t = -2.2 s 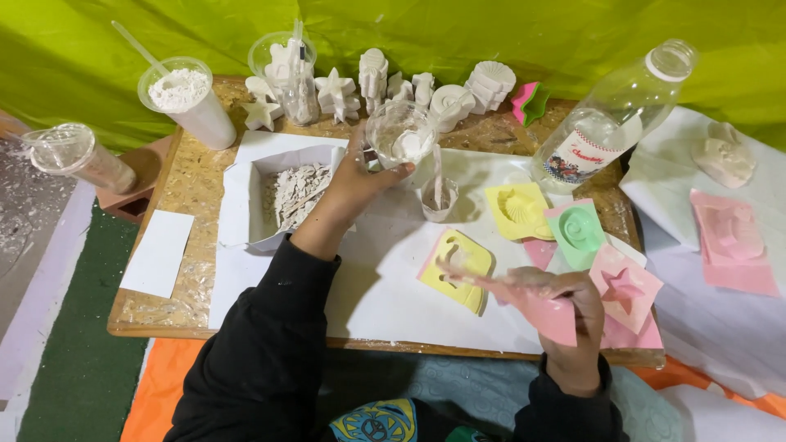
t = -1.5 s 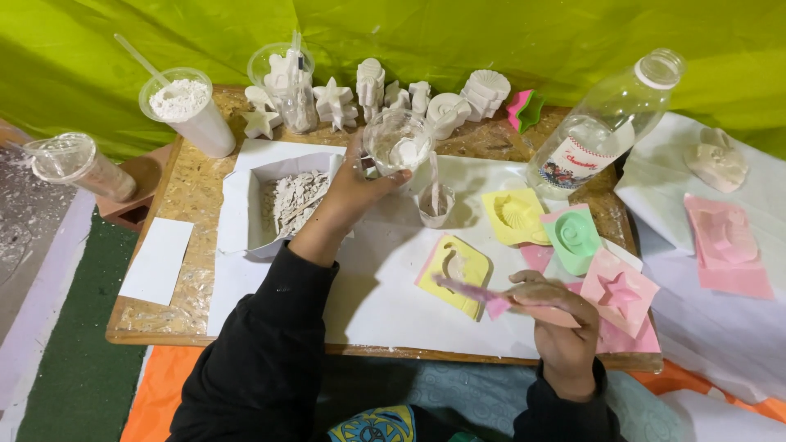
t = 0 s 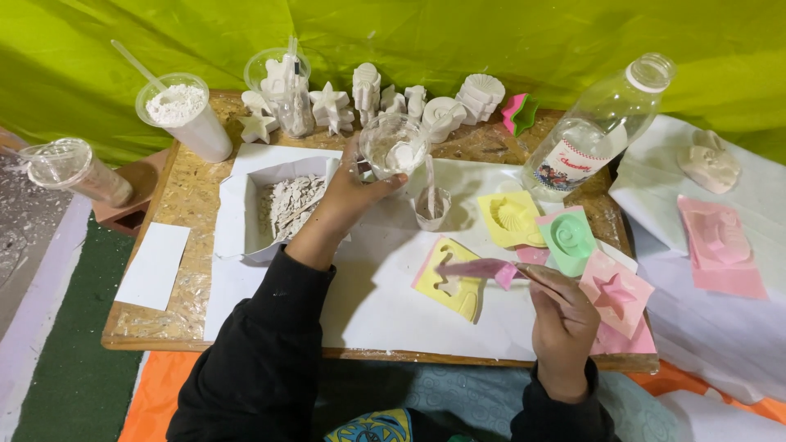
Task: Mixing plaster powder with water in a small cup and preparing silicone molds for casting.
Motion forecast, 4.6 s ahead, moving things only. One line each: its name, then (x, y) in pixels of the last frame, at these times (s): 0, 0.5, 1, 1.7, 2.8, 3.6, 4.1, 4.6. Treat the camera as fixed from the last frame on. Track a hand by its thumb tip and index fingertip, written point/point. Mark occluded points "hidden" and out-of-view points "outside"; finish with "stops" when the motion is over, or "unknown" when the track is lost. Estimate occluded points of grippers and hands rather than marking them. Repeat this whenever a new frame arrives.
pink silicone mold sheet: (506, 274) (511, 311) (508, 276) (514, 268) (502, 280) (518, 257) (487, 273) (496, 277)
left hand: (405, 178)/(368, 128) (405, 178)/(364, 129) (406, 176)/(366, 128) (413, 206)/(411, 200) (426, 275)/(444, 254) (415, 268)/(405, 261) (418, 274)/(404, 260) (419, 272)/(417, 264)
right hand: (533, 286)/(535, 270) (528, 295)/(519, 297) (535, 292)/(538, 274) (542, 285)/(548, 272) (530, 288)/(532, 275) (535, 274)/(541, 264) (510, 300)/(508, 286) (518, 286)/(517, 271)

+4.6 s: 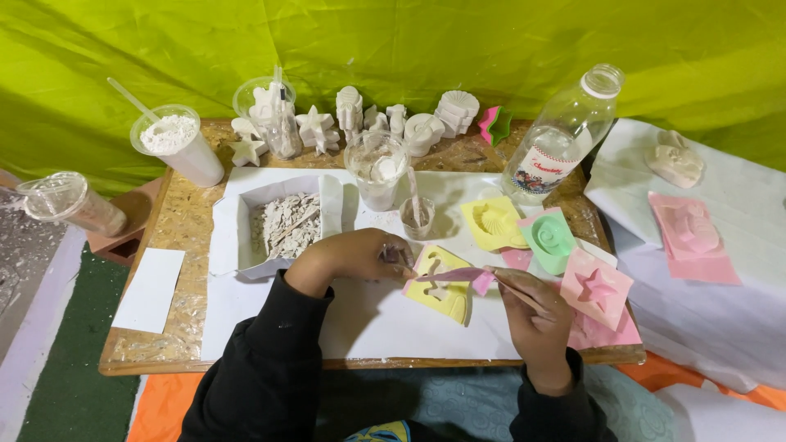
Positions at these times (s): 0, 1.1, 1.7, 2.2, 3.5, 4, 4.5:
pink silicone mold sheet: (481, 280) (501, 267) (505, 255) (494, 254) (506, 262) (482, 279) (500, 262)
left hand: (409, 281)/(406, 274) (404, 280)/(409, 277) (389, 308)/(404, 282) (404, 310)/(404, 275) stops
right hand: (502, 287)/(500, 273) (525, 281)/(526, 264) (529, 276)/(514, 287) (517, 285)/(514, 275) (534, 274)/(520, 284) (508, 292)/(505, 276) (531, 275)/(521, 284)

